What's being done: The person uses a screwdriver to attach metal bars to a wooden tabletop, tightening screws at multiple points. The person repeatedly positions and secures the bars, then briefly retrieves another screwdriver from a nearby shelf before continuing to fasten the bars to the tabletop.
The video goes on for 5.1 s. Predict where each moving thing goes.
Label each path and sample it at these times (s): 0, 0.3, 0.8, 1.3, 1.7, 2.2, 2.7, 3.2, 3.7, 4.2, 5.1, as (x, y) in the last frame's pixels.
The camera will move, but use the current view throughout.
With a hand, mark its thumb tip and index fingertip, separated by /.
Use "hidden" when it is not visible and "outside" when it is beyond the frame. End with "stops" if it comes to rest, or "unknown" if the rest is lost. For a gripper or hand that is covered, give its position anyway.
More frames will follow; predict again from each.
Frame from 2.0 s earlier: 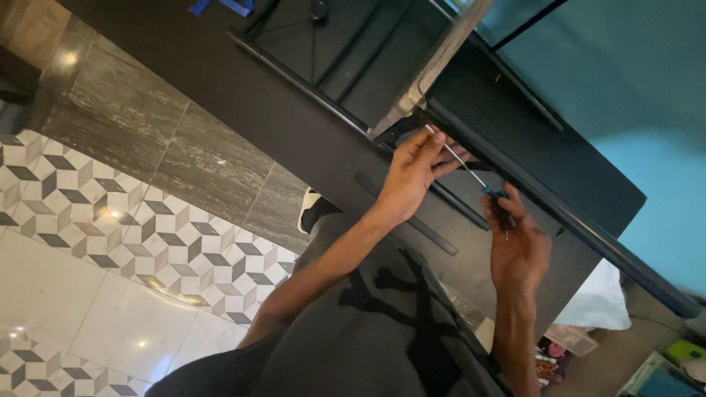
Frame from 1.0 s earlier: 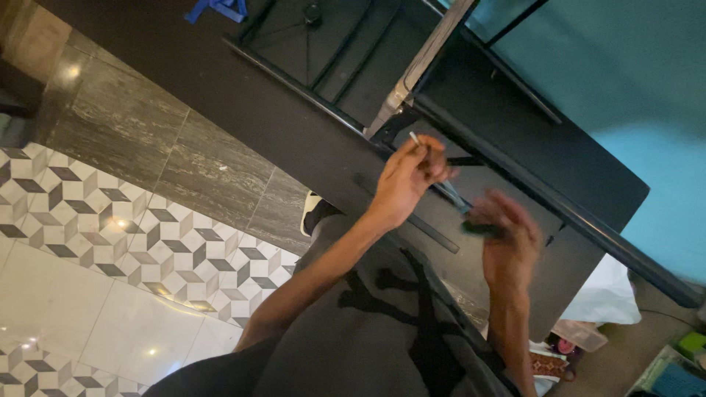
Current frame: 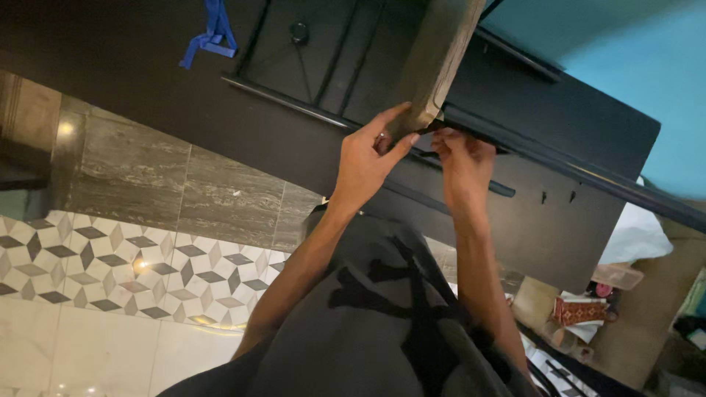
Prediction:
left hand: (412, 136)/(403, 101) (411, 136)/(400, 102) (407, 138)/(398, 105) (409, 139)/(401, 107) (409, 141)/(402, 111) (405, 138)/(399, 108) (405, 138)/(398, 109) (404, 138)/(395, 110) (403, 139)/(394, 111) stops
right hand: (445, 129)/(444, 129) (445, 131)/(445, 128) (441, 135)/(439, 131) (437, 135)/(438, 129) (440, 135)/(439, 132) (435, 134)/(437, 128) (432, 133)/(435, 126) (433, 136)/(441, 121) (436, 136)/(438, 126) (433, 130)/(434, 125) (431, 139)/(434, 132)

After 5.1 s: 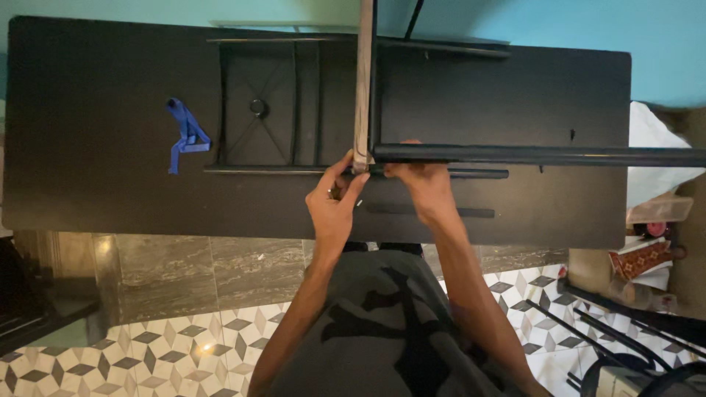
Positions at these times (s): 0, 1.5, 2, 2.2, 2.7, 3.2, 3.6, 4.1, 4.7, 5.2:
teal and black T-handle screwdriver: (342, 198) (345, 197) (345, 198) (356, 207) (432, 217) (487, 208) (479, 211) (468, 216) (438, 205) (444, 200)
small black screw: hidden hidden hidden (418, 173) (513, 190) (569, 184) (573, 183) (568, 180) stops
left hand: (364, 177)/(349, 154) (368, 175)/(353, 152) (366, 176)/(348, 154) (367, 183)/(355, 181) (445, 188)/(444, 202) (496, 184)/(495, 194) (492, 184)/(484, 198) (467, 168)/(476, 178) (405, 177)/(391, 161) (431, 157)/(434, 146)
right hand: (389, 163)/(390, 156) (396, 156)/(401, 147) (413, 164)/(413, 160) (423, 176)/(422, 172) (507, 194)/(503, 188) (561, 181)/(560, 181) (562, 181)/(564, 182) (501, 187)/(494, 185) (442, 216)/(437, 212) (442, 213)/(438, 211)

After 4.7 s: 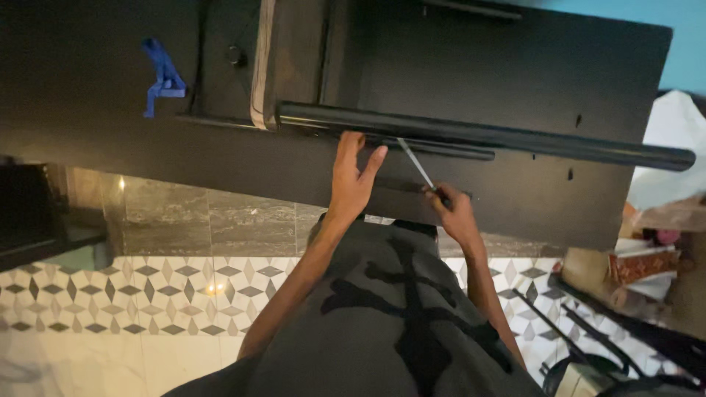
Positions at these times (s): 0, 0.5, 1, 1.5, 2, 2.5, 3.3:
teal and black T-handle screwdriver: (428, 182) (435, 178) (455, 187) (568, 211) (630, 192) (566, 219) (372, 182)
left hand: (382, 148)/(370, 129) (404, 128)/(409, 116) (395, 163)/(397, 155) (332, 161)/(326, 155) (331, 134)/(326, 132) (325, 141)/(315, 134) (321, 136)/(327, 139)
right hand: (430, 194)/(426, 190) (430, 191)/(427, 188) (446, 194)/(444, 202) (557, 210)/(529, 205) (611, 166)/(604, 171) (541, 191)/(533, 187) (366, 190)/(367, 194)

